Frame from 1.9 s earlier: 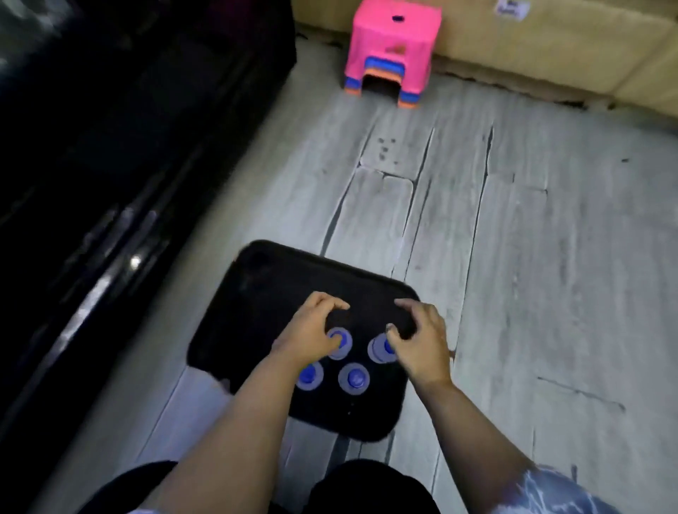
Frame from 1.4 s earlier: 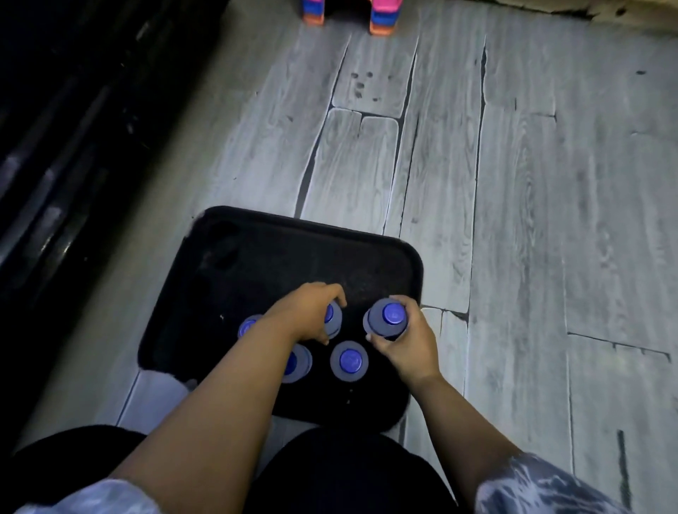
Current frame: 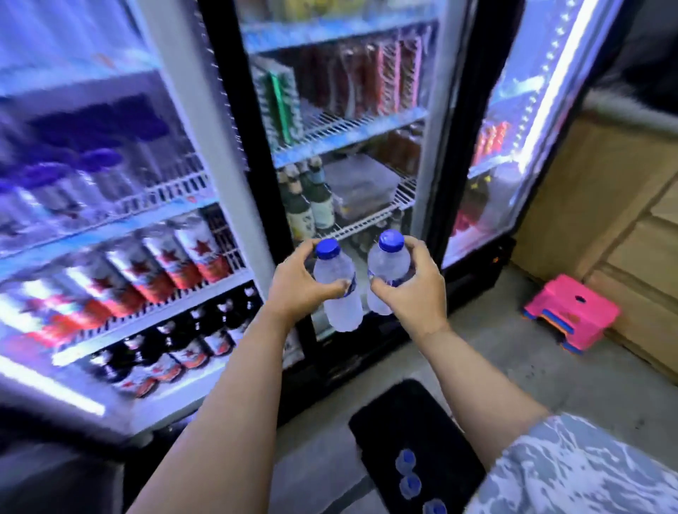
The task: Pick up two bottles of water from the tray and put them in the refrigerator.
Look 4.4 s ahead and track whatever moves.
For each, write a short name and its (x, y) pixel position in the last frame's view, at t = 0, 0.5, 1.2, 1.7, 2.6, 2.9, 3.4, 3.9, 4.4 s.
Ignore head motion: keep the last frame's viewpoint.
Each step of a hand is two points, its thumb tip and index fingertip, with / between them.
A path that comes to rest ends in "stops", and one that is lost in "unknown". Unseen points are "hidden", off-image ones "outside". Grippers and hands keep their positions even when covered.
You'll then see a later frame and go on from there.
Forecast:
water bottle with blue cap: (338, 284) (94, 123) outside outside outside outside outside outside outside
water bottle with blue cap: (387, 271) (135, 100) outside outside outside outside outside outside outside
left hand: (347, 285)/(337, 260) (66, 83)/(7, 9) outside outside outside outside outside outside outside
right hand: (373, 282)/(391, 245) (104, 108)/(127, 40) outside outside outside outside outside outside outside

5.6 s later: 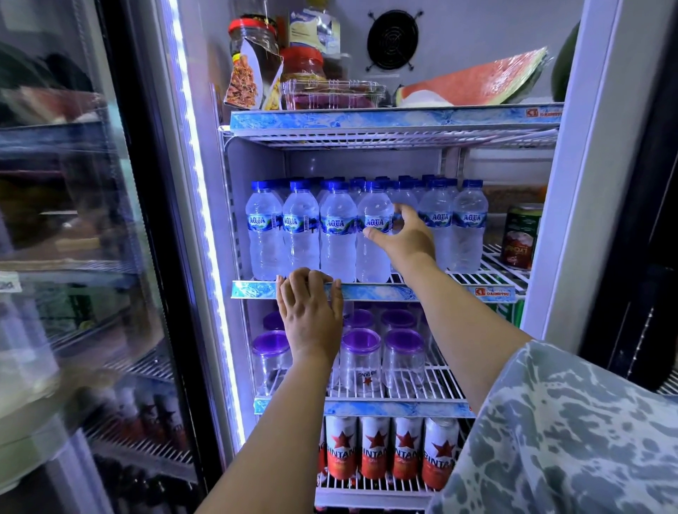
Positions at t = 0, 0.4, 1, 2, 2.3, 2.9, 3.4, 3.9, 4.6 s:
water bottle with blue cap: (374, 233) (376, 234) (405, 215) stops
water bottle with blue cap: hidden hidden hidden outside outside outside outside outside (665, 511)
left hand: (334, 281)/(323, 284) (334, 282)/(327, 283) (519, 439)/(529, 434) outside outside outside outside outside outside/(647, 419)
right hand: (365, 226)/(390, 209) (369, 231)/(397, 211) (616, 435)/(601, 418) outside outside outside outside outside outside

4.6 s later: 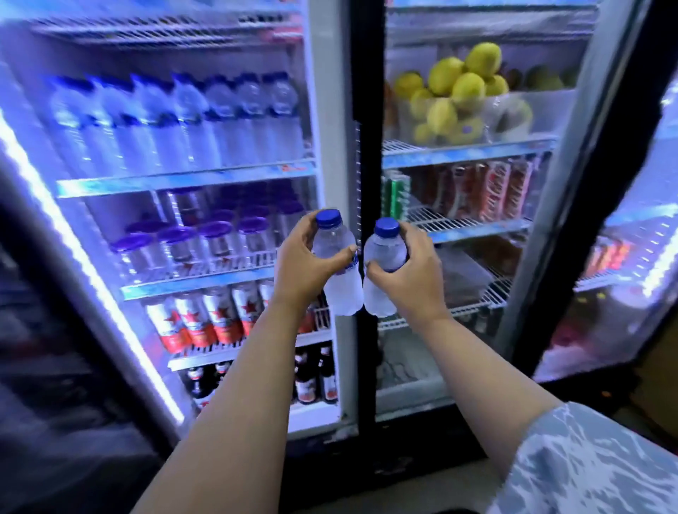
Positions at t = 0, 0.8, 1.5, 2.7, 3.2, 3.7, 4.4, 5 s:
water bottle with blue cap: (337, 262) (201, 93) (223, 120) stops
water bottle with blue cap: (383, 267) (237, 91) (254, 118) (256, 130) (256, 130) (256, 120) (256, 120) (256, 132)
left hand: (353, 250)/(335, 217) (212, 64)/(182, 32) (231, 97)/(206, 62) (212, 163)/(202, 175) (211, 164)/(201, 176) (225, 165)/(219, 174) stops
right hand: (372, 265)/(387, 229) (224, 75)/(243, 42) (240, 102)/(261, 76) (205, 67)/(211, 66) (227, 65)/(243, 56) (245, 78)/(259, 77) (244, 97)/(268, 87) (217, 76)/(236, 66)

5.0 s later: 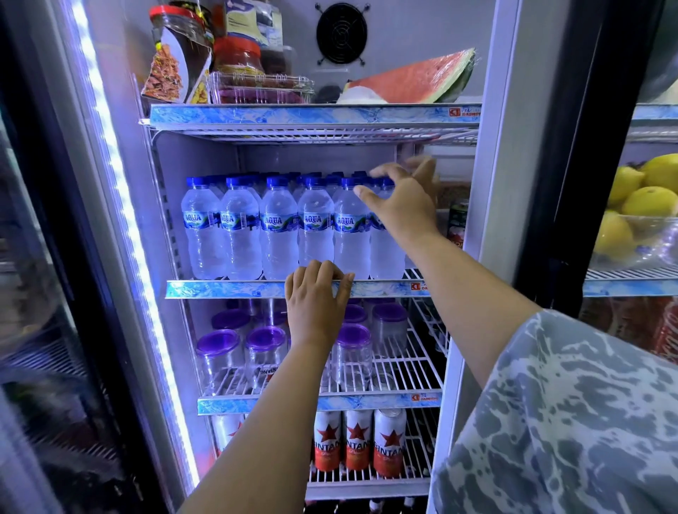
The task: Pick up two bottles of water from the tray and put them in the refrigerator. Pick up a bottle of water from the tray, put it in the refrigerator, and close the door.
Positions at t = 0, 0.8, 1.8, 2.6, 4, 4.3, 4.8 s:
left hand: (348, 276)/(336, 284) (347, 275)/(332, 285) (348, 276)/(336, 284) outside outside outside outside
right hand: (358, 183)/(377, 172) (344, 183)/(358, 190) (379, 189)/(404, 186) outside outside outside outside

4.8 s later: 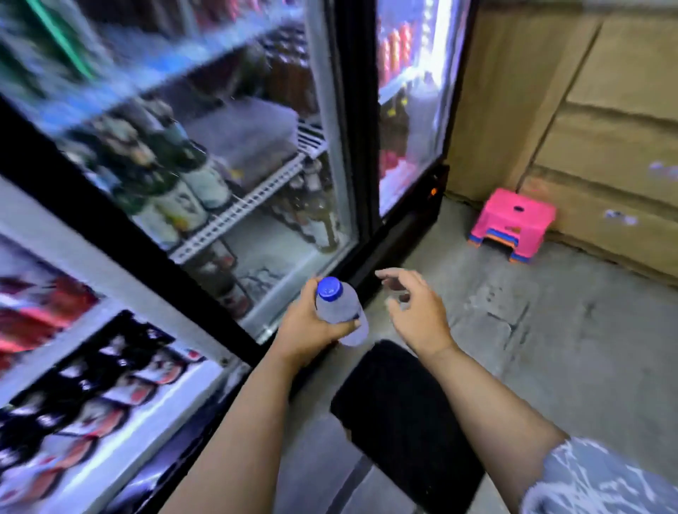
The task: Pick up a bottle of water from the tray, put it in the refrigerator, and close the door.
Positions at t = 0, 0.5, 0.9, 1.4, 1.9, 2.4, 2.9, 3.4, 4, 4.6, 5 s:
water bottle with blue cap: (341, 309) hidden hidden hidden hidden hidden hidden hidden outside outside hidden
left hand: (359, 322)/(340, 290) outside unknown
right hand: (393, 304)/(375, 278) outside unknown

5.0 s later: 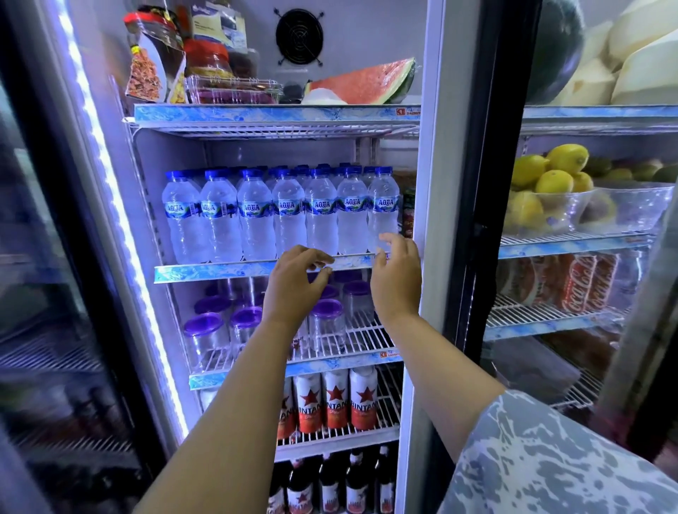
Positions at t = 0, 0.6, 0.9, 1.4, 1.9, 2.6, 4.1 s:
black-framed glass refrigerator door: (53, 318) (53, 318) (53, 318) (53, 318) outside (260, 286) (245, 244)
left hand: (327, 271)/(332, 264) (315, 412)/(327, 395) outside/(220, 494) unknown
right hand: (383, 251)/(380, 236) (421, 345)/(407, 327) (390, 406)/(375, 376) unknown

